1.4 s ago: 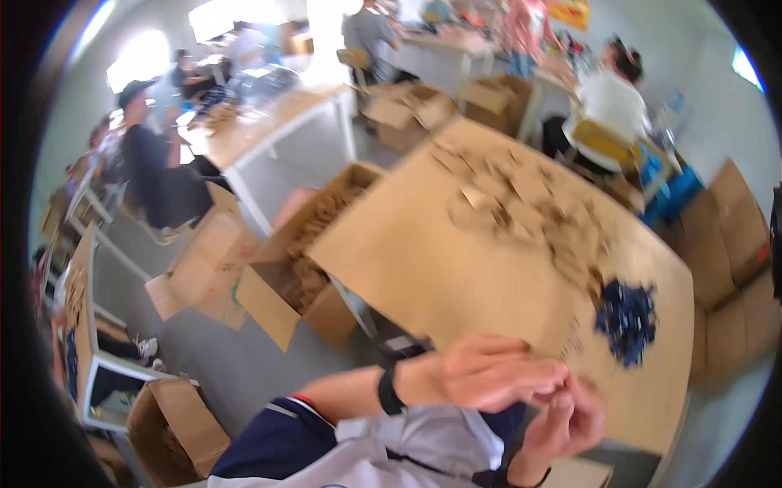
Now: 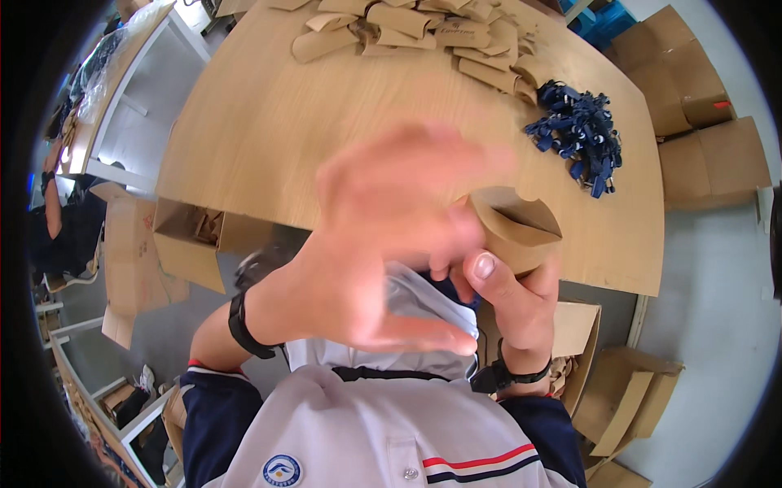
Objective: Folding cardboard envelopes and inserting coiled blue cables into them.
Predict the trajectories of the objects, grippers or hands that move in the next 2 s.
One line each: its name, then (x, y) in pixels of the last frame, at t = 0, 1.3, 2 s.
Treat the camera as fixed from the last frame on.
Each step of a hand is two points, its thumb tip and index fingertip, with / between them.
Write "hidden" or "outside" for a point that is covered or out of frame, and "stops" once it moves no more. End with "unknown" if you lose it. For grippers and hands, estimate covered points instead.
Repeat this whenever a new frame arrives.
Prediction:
brown cardboard envelope: (514, 232) (479, 256) (502, 324)
left hand: (467, 292)/(486, 199) (479, 222)/(498, 220) (500, 303)/(512, 302)
right hand: (466, 262)/(448, 221) (476, 250)/(494, 226) (471, 326)/(484, 286)

